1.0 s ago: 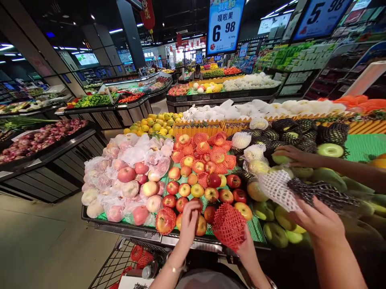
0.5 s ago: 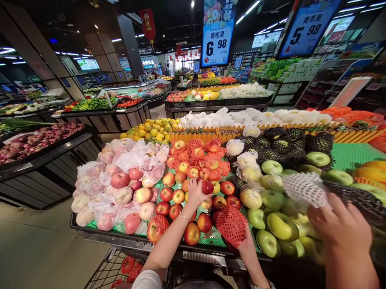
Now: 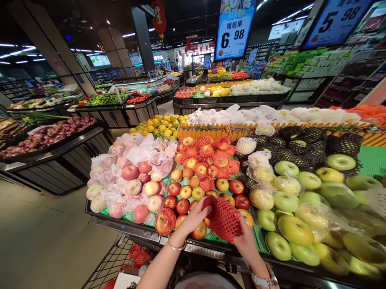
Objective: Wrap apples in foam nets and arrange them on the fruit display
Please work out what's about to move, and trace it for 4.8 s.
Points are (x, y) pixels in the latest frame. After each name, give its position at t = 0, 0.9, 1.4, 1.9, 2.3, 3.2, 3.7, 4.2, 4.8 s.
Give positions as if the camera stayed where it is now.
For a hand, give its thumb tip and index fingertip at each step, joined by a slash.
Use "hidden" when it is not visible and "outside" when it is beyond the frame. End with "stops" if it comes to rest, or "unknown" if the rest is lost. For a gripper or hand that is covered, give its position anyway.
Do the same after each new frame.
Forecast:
dark red apple: (209, 206) (209, 221) (210, 217) (213, 223) (221, 192) stops
red foam net: (225, 220) (208, 223) (210, 218) (213, 224) (222, 193) stops
red foam net: hidden hidden hidden hidden hidden outside (190, 245) (228, 252) (244, 245)
left hand: (212, 206)/(214, 199) (197, 209)/(206, 210) unknown
right hand: (225, 224)/(227, 211) (212, 230)/(207, 209) (213, 231)/(230, 211) (211, 226)/(217, 209) (216, 197)/(222, 184) (231, 200)/(242, 188) (196, 243)/(192, 249) (225, 247)/(226, 255) (245, 252)/(245, 236)

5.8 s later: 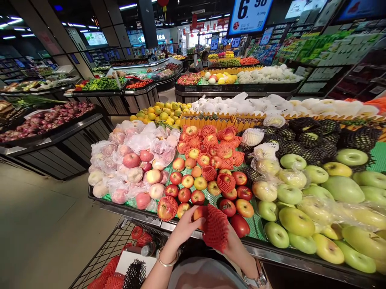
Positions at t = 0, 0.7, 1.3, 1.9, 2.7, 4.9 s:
red apple: (202, 217) (199, 226) (199, 228) (205, 226) (215, 231) (214, 221)
red foam net: (219, 228) (201, 227) (199, 229) (204, 226) (216, 231) (214, 221)
left hand: (204, 217)/(207, 209) (194, 220)/(196, 216) (184, 221)/(188, 217) (194, 224)/(197, 214) (215, 237)/(211, 210) (115, 261)/(113, 270)

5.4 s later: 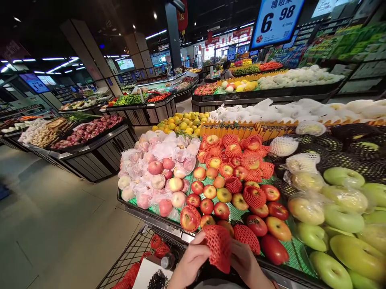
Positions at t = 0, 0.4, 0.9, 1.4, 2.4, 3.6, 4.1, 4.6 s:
red-yellow apple: (200, 173) (200, 173) (199, 171) (225, 221) (233, 251) (205, 231) (221, 230) (208, 174)
red foam net: (218, 246) (242, 231) (258, 224) (244, 230) (237, 254) (204, 237) (221, 231) (208, 174)
left hand: (205, 255)/(213, 257) (202, 195)/(206, 195) (203, 176)/(198, 164) (222, 224)/(223, 209) (219, 252)/(218, 219) (193, 223)/(203, 219) unknown
right hand: (222, 250)/(221, 260) (242, 237)/(238, 224) (257, 233)/(255, 222) (247, 240)/(239, 226) (242, 264)/(232, 249) (218, 245)/(223, 223) (221, 238)/(226, 217) (237, 228)/(237, 208)

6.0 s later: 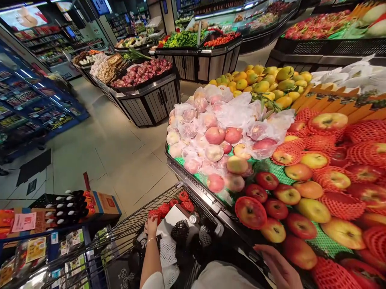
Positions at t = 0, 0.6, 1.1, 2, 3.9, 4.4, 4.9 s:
orange-red apple: outside outside outside outside outside (340, 287) (299, 281)
red foam net: (156, 215) (220, 229) (270, 269) (295, 278) (263, 244) (271, 252) (281, 265)
left hand: (157, 218)/(160, 220) (213, 247)/(215, 243) outside/(309, 287) outside (294, 262)/(280, 239) outside/(320, 285) outside
right hand: (263, 256)/(257, 251) (270, 261)/(258, 252) outside outside/(311, 274) outside outside/(370, 282) outside/(325, 273)

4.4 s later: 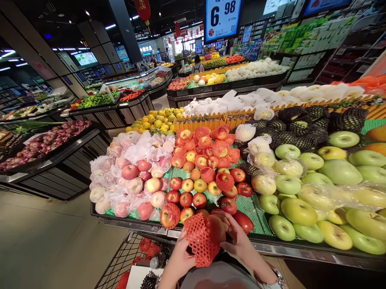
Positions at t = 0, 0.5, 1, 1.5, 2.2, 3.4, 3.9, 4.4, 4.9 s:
orange-red apple: (214, 229) (200, 245) (203, 238) (194, 224) (207, 226) hidden hidden (249, 207) (249, 207)
red foam net: (200, 238) (202, 243) (201, 240) (196, 229) (207, 230) hidden hidden (252, 210) (252, 210)
red foam net: hidden hidden hidden hidden hidden hidden hidden (122, 271) (173, 251)
left hand: (208, 253)/(205, 237) (193, 244)/(196, 241) (211, 260)/(200, 219) (195, 229)/(183, 210) (203, 223)/(199, 213) outside unknown
right hand: (219, 243)/(213, 214) (218, 236)/(201, 227) (211, 241)/(199, 222) (224, 220)/(216, 209) (219, 218)/(208, 212) unknown

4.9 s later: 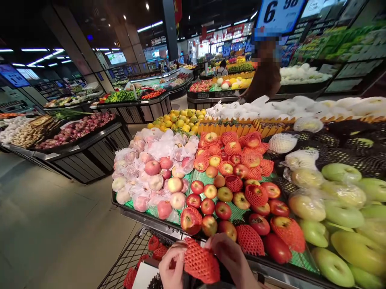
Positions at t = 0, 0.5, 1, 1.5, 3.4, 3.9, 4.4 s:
red foam net: (201, 260) (226, 239) (229, 247) (229, 249) (244, 240) (239, 245) (226, 241)
red apple with yellow top: (197, 187) (197, 187) (197, 187) (197, 187) (213, 203) (227, 232) (227, 241)
left hand: (182, 251)/(184, 253) (217, 248)/(199, 216) (218, 234)/(202, 214) (216, 232)/(204, 218) (211, 201)/(205, 192) (236, 247)/(223, 224) (219, 239)/(212, 223)
right hand: (216, 246)/(212, 251) (245, 247)/(242, 243) (247, 249)/(244, 245) (244, 254)/(240, 263) (246, 248)/(242, 234) (238, 256)/(236, 246) (231, 252)/(224, 237)

